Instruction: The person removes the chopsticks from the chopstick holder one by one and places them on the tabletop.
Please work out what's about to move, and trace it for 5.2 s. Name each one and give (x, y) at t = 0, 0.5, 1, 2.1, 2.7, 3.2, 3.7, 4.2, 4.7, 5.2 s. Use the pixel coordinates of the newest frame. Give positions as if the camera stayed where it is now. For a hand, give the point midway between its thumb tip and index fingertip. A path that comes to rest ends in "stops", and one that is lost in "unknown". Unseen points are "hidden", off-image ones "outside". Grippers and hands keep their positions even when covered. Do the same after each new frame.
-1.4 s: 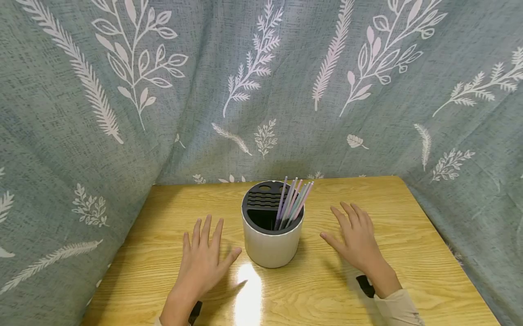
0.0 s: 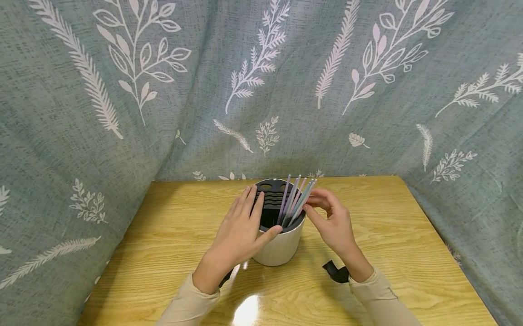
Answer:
pink chopstick: (300, 206) (321, 184) (334, 206) (322, 231) stops
blue chopstick: (302, 203) (302, 203) (302, 203) (302, 203) (302, 203) (303, 203) (321, 188) (349, 190) (332, 223) (325, 230)
right hand: (299, 199) (330, 169) (330, 178) (314, 204) (306, 199) (300, 199) (325, 177) (353, 171) (326, 196) (315, 204)

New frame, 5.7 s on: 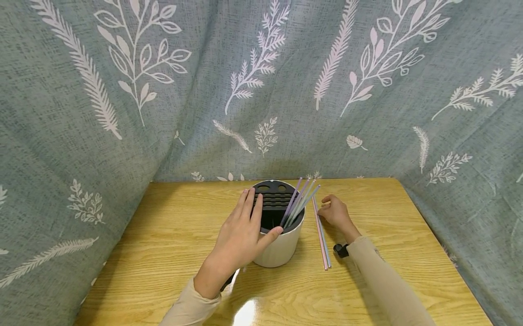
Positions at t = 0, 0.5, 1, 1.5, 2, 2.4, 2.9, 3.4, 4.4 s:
blue chopstick: (303, 206) (303, 206) (304, 206) (325, 183) (349, 188) (335, 220) (327, 230) stops
right hand: (313, 205) (309, 198) (301, 200) (333, 168) (352, 168) (329, 194) (316, 204) (314, 207) (301, 199)

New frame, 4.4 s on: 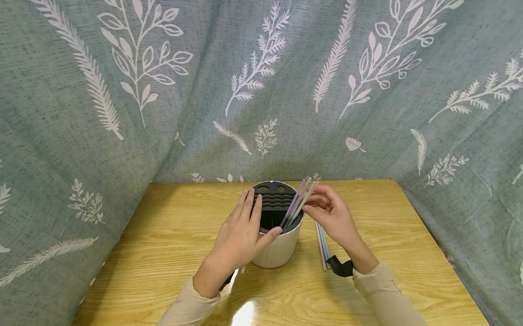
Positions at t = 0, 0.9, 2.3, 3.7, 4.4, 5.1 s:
pink chopstick: (303, 203) (356, 165) (326, 232) stops
green chopstick: (300, 205) (300, 205) (300, 205) (300, 202) (360, 164) (335, 225)
right hand: (300, 199) (361, 154) (315, 207) (300, 194) (366, 150) (327, 196)

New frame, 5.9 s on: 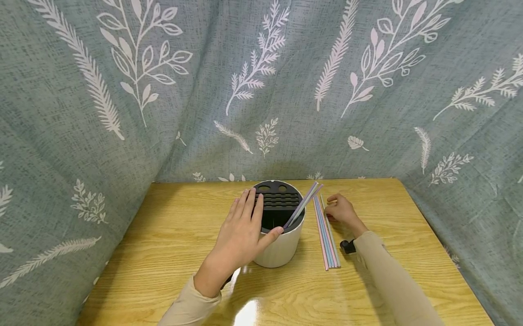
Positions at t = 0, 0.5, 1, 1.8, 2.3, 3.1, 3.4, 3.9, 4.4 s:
purple chopstick: (304, 206) (304, 206) (304, 207) (347, 172) (339, 210) (332, 229) stops
right hand: (319, 205) (314, 193) (304, 200) (360, 153) (335, 180) (319, 203) (320, 204) (315, 191) (303, 196)

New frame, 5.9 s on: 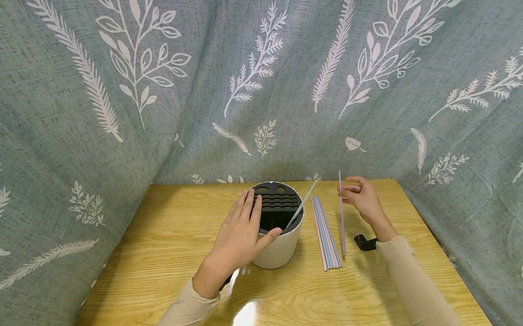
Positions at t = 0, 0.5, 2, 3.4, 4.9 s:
purple chopstick: (342, 214) (334, 230) stops
green chopstick: (302, 204) (302, 204) (302, 204) (308, 197) (334, 227)
right hand: (334, 183) (320, 198) (305, 198) (313, 181) (321, 200)

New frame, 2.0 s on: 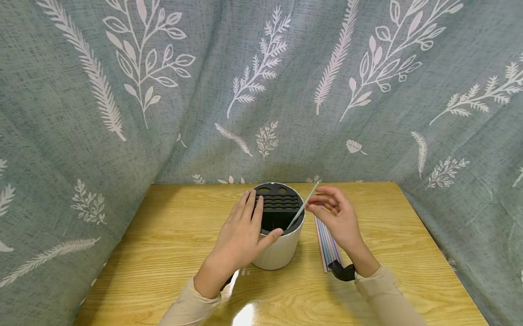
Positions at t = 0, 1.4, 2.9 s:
green chopstick: (303, 206) (310, 198) (334, 229)
right hand: (307, 199) (315, 182) (322, 202)

